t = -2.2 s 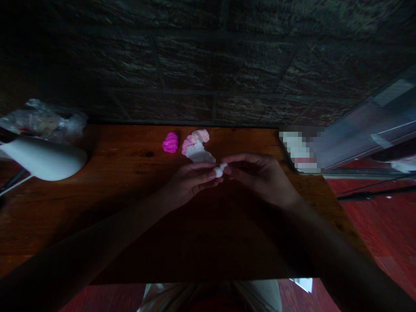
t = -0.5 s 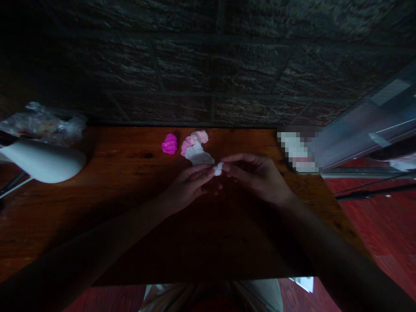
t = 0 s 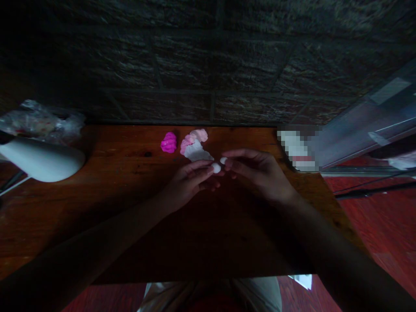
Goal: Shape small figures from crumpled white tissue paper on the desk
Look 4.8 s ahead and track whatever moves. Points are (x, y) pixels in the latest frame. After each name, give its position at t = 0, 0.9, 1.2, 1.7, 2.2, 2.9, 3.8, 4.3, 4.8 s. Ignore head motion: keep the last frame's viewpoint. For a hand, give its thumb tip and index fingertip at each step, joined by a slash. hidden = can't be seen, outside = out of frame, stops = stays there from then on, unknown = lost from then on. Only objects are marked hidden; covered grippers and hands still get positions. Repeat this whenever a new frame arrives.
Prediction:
small white tissue figure: (216, 168) (217, 170) (217, 170) (217, 170) (217, 167) (220, 173) (222, 181) (221, 175) (221, 176)
left hand: (218, 170)/(220, 165) (220, 176)/(219, 168) (221, 176)/(219, 169) (222, 175)/(221, 169) (219, 174)/(216, 159) (221, 174)/(225, 171) (225, 190)/(225, 178) (226, 187)/(227, 173) (223, 180)/(225, 172)
right hand: (225, 165)/(220, 157) (223, 169)/(219, 160) (222, 171)/(217, 163) (220, 173)/(217, 165) (227, 162)/(222, 158) (222, 167)/(214, 169) (221, 176)/(217, 181) (223, 168)/(215, 172) (222, 170)/(216, 174)

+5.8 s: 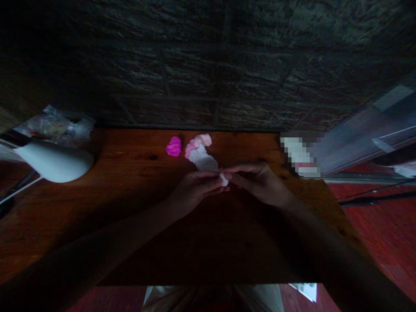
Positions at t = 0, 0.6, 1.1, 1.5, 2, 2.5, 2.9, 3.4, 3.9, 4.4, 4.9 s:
small white tissue figure: (224, 179) (222, 174) (223, 172) (223, 172) (223, 172) (239, 161) (238, 166) (238, 168) (242, 175) (238, 170) (235, 172)
white tissue sheet: (203, 160) (203, 160) (203, 160) (203, 160) (203, 160) (203, 160) (206, 163) (208, 164) (207, 165) (208, 163) (204, 171)
pink crumpled tissue: (191, 147) (191, 147) (191, 147) (191, 147) (191, 147) (191, 147) (191, 147) (192, 147) (190, 147) (181, 146) (184, 149)
left hand: (227, 182)/(227, 176) (222, 178)/(220, 170) (225, 181)/(225, 172) (224, 177)/(224, 173) (225, 176)/(227, 174) (208, 164)/(209, 167) (198, 159)/(194, 157) (198, 160)/(194, 156) (198, 162)/(192, 160) (201, 159)/(197, 158) (205, 160)/(203, 159)
right hand: (226, 178)/(218, 176) (223, 185)/(216, 169) (224, 183)/(218, 168) (224, 186)/(216, 166) (223, 186)/(215, 164) (239, 166)/(233, 158) (237, 173)/(230, 163) (237, 174)/(230, 164) (240, 177)/(232, 164) (236, 173)/(233, 170) (236, 175)/(229, 172)

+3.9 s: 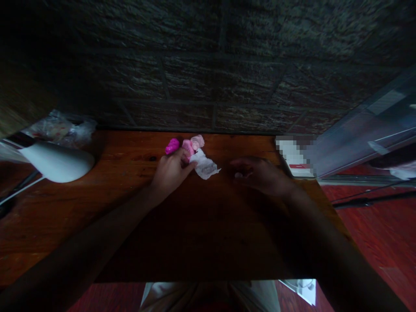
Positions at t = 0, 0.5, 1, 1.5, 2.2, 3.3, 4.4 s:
small white tissue figure: (239, 176) (235, 171) (231, 173) (231, 171) (227, 175) hidden (226, 174)
white tissue sheet: (205, 166) (205, 164) (201, 171) (201, 176) (200, 180) (198, 192) (187, 166)
pink crumpled tissue: (188, 148) (179, 147) (182, 150) stops
left hand: (196, 163)/(190, 161) (199, 160)/(195, 159) (203, 161)/(201, 160) (207, 166)/(206, 165) (211, 170)/(205, 172) (217, 190)/(213, 191) (197, 156)/(195, 149)
right hand: (236, 177)/(229, 165) (233, 173)/(230, 170) (233, 176)/(226, 173) (232, 172)/(226, 168) (230, 180)/(222, 173) (220, 187)/(215, 188) (239, 155)/(234, 150)

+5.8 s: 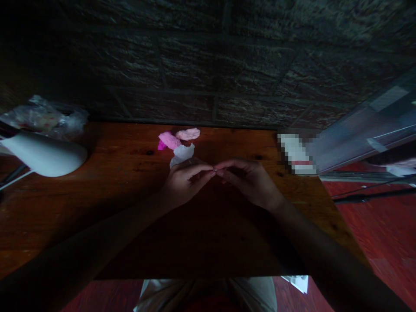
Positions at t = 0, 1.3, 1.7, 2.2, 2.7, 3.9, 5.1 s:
tiny white tissue ball: (215, 171) (214, 166) (216, 168) (219, 170) hidden (234, 165) hidden
right hand: (217, 174)/(212, 171) (217, 170)/(211, 169) (216, 173)/(213, 173) (223, 171)/(221, 171) (217, 173)/(214, 172) (233, 164)/(235, 157) (230, 159)/(232, 165)

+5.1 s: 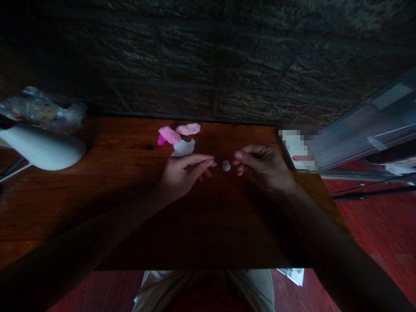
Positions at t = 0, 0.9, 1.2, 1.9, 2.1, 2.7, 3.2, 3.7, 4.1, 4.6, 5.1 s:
left hand: (212, 162)/(215, 160) (216, 164)/(207, 165) (209, 154)/(210, 155) (213, 161)/(212, 154) (214, 160)/(211, 153) (209, 156)/(211, 165) (215, 165)/(215, 160) (217, 168)/(213, 165) (214, 164)/(215, 162) (217, 167)/(212, 167) (213, 159)/(215, 158)
right hand: (232, 153)/(233, 159) (231, 156)/(226, 152) (229, 159)/(228, 153) (232, 156)/(225, 155) (232, 154)/(229, 157) (232, 156)/(231, 154) (230, 162)/(226, 154) (229, 164)/(228, 159) (229, 165)/(227, 158) (233, 156)/(227, 158) (238, 150)/(231, 151)

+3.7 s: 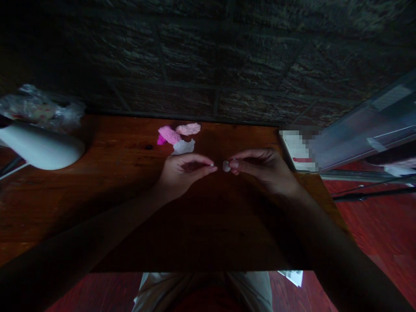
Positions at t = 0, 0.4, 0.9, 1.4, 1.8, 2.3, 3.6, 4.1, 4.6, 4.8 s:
tiny white tissue ball: (212, 166) hidden hidden hidden hidden hidden (221, 245) stops
left hand: (217, 169)/(213, 166) (214, 165)/(215, 163) (217, 168)/(212, 168) (213, 160)/(215, 159) (224, 169)/(221, 168) (229, 171)/(228, 171) (225, 160)/(228, 156) (224, 162)/(226, 155) (228, 167)/(228, 158) (229, 167)/(230, 159)
right hand: (229, 165)/(228, 160) (229, 167)/(227, 159) (233, 157)/(227, 159) (238, 151)/(231, 152) (239, 157)/(234, 152) (242, 151)/(240, 148) (234, 157)/(234, 157) (233, 164)/(235, 160) (233, 163)/(233, 160) (233, 160)/(230, 154)

